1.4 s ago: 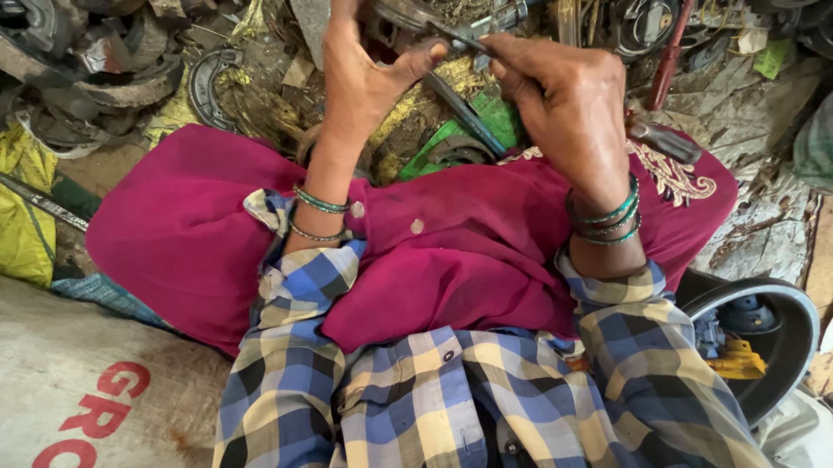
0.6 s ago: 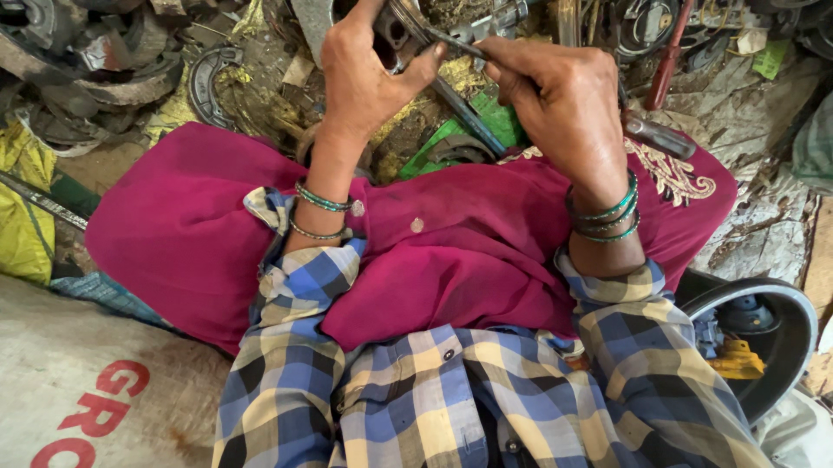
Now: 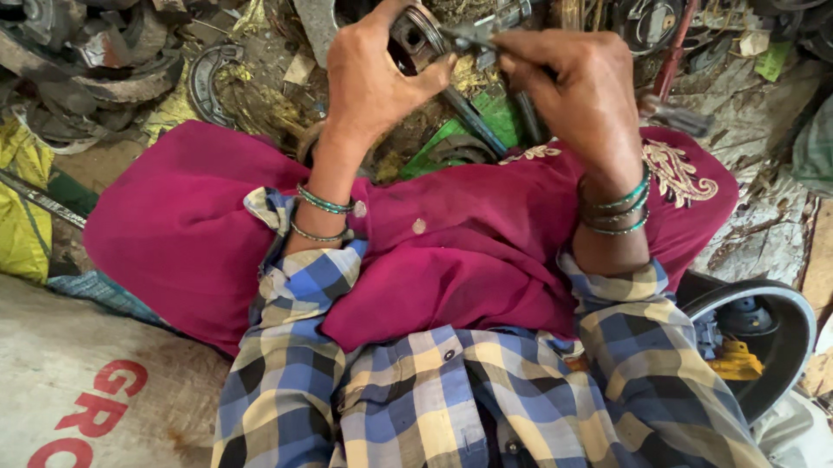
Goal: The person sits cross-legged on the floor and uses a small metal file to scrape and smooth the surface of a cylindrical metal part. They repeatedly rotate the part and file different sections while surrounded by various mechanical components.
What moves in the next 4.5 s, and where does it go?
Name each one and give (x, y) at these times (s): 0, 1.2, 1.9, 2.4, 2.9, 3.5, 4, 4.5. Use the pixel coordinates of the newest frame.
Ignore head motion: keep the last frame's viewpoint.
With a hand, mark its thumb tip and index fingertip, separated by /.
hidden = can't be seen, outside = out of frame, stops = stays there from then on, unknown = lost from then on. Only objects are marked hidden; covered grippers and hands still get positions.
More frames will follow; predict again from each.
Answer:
cylindrical metal piston: (415, 39) (399, 29) (436, 50) (447, 60) (448, 58) (422, 48) (430, 71) (439, 57)
thin metal file with dark handle: (579, 81) (553, 92) (516, 56) (534, 37) (527, 27) hidden hidden hidden
left hand: (449, 59)/(419, 1) (429, 43)/(404, 3) (460, 71)/outside (461, 88)/outside (470, 88)/(457, 1) (424, 49)/(444, 7) (428, 62)/(444, 33) (416, 27)/(452, 2)
right hand: (513, 61)/(503, 40) (487, 58)/(477, 34) (484, 28)/(475, 32) (469, 47)/(468, 43) (486, 19)/(498, 24) (484, 6)/outside (461, 41)/(462, 28) (471, 11)/(474, 5)

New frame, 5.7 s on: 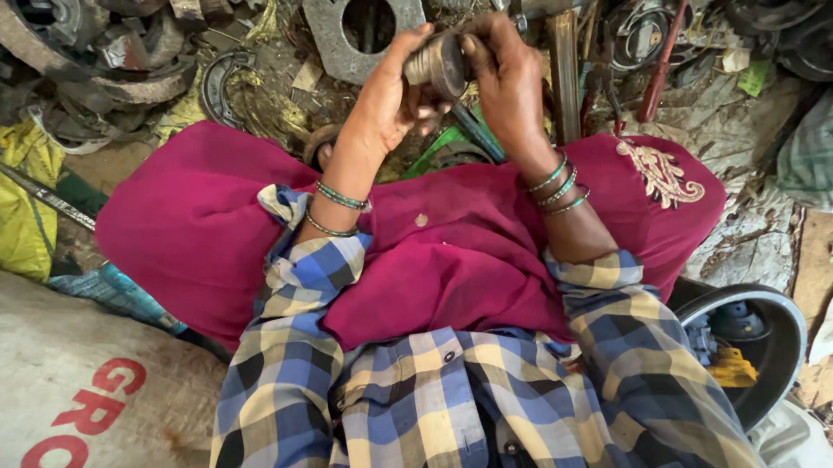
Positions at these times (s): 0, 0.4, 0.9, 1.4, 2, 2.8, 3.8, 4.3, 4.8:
cylindrical metal piston: (437, 66) (445, 57) (407, 34) (413, 35) (416, 44) (434, 44) (469, 56) outside outside
left hand: (418, 27)/(455, 68) (414, 18)/(456, 47) (370, 6)/(427, 47) (373, 9)/(432, 41) (383, 14)/(435, 53) (425, 31)/(442, 28) (475, 91)/(462, 15) outside outside
right hand: (468, 41)/(470, 36) (472, 42)/(472, 24) (451, 66)/(443, 40) (451, 48)/(458, 33) (462, 59)/(453, 49) (461, 53)/(464, 40) outside (448, 14)/(448, 6) outside

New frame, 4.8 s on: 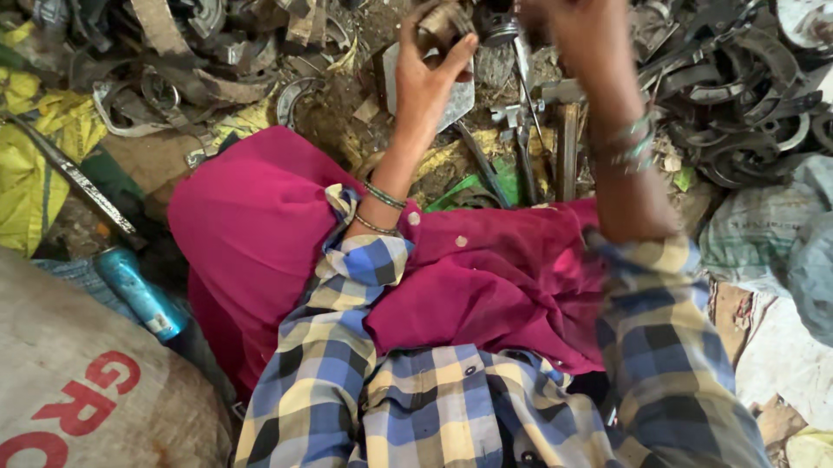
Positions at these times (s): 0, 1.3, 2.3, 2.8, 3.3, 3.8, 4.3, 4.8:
cylindrical metal piston: (444, 26) (498, 93) (495, 93) (442, 84) (452, 86) (461, 88) (471, 89) (470, 90)
thin metal file with dark handle: (535, 127) (535, 127) (560, 154) (660, 90) (682, 88) (674, 94) (685, 88) (680, 93)
left hand: (470, 43)/(441, 8) (518, 106)/(496, 78) (513, 103)/(493, 75) (480, 83)/(456, 80) (480, 84)/(455, 79) (484, 86)/(469, 76) (494, 96)/(473, 81) (482, 86)/(472, 77)
right hand: (525, 17)/(518, 1) (524, 128)/(531, 113) (530, 118)/(539, 111) (571, 109)/(572, 104) (570, 127)/(568, 108) (565, 130)/(561, 111) (574, 122)/(571, 103) (571, 130)/(565, 112)

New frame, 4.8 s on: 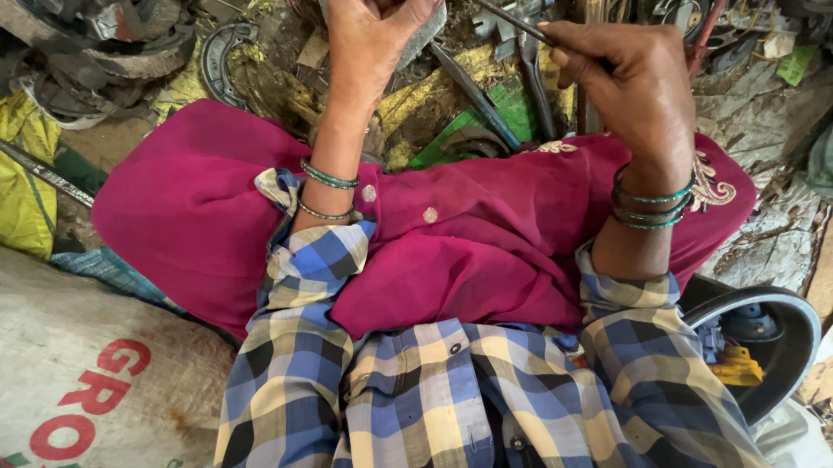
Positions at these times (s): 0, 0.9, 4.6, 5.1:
left hand: outside (459, 15)/outside (443, 9)/outside (428, 7)/outside
right hand: (564, 49)/(551, 21) (567, 35)/outside (562, 37)/(552, 4) (572, 41)/(563, 19)

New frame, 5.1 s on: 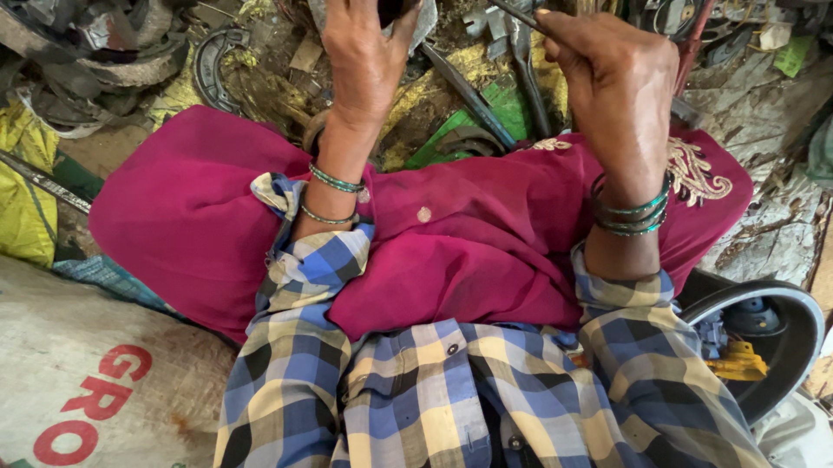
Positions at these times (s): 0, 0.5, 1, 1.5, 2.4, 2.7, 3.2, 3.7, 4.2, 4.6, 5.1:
cylindrical metal piston: (396, 9) (441, 11) (498, 31) (486, 37) (476, 52) (473, 50) (480, 51) (473, 49) (472, 35) (470, 42) (474, 46)
thin metal file with dark handle: (586, 57) (568, 30) (548, 33) (550, 36) (539, 64) (535, 64) (538, 79) (537, 79) (539, 59) (542, 47) (546, 46)
left hand: (418, 7)/outside (460, 27)/outside (470, 59)/(493, 21) (497, 69)/outside (506, 86)/(481, 3) (506, 82)/(476, 5) (495, 83)/outside (493, 79)/outside (496, 78)/outside (488, 69)/outside (492, 74)/(480, 3)
right hand: (559, 38)/(550, 16) outside/(527, 31) (514, 55)/(494, 21) (507, 65)/outside (516, 25)/(503, 52) (508, 25)/(512, 60) (517, 12)/(504, 53) (510, 16)/(502, 59) (503, 36)/(489, 15) (489, 61)/(485, 5) (499, 61)/(495, 12)

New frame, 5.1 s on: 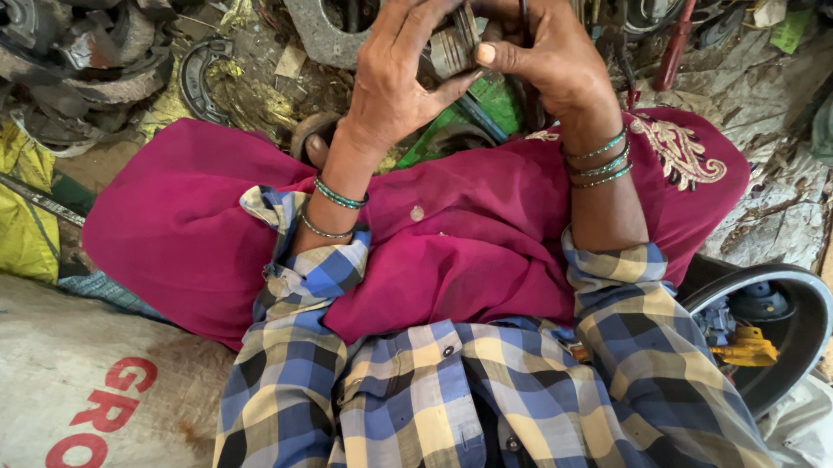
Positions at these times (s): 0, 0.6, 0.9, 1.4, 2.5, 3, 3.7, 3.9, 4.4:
cylindrical metal piston: (453, 43) (455, 42) (459, 45) (455, 40) (474, 37) (472, 34) (434, 13) (453, 20) (484, 9)
thin metal file with dark handle: (526, 39) (519, 39) (522, 39) (527, 39) (543, 39) (544, 36) (542, 35) (532, 40) (523, 67)
left hand: (474, 70)/outside (479, 66)/outside (480, 71)/(463, 1) (471, 70)/outside (478, 91)/outside (478, 83)/outside (453, 33)/outside (453, 49)/outside (484, 99)/outside
right hand: (478, 57)/(473, 8) (489, 42)/(468, 27) (488, 54)/(474, 14) (482, 65)/(471, 12) (496, 62)/(510, 5) (487, 59)/(508, 13) (485, 49)/(508, 19) (486, 42)/(489, 26) (525, 19)/(508, 9)

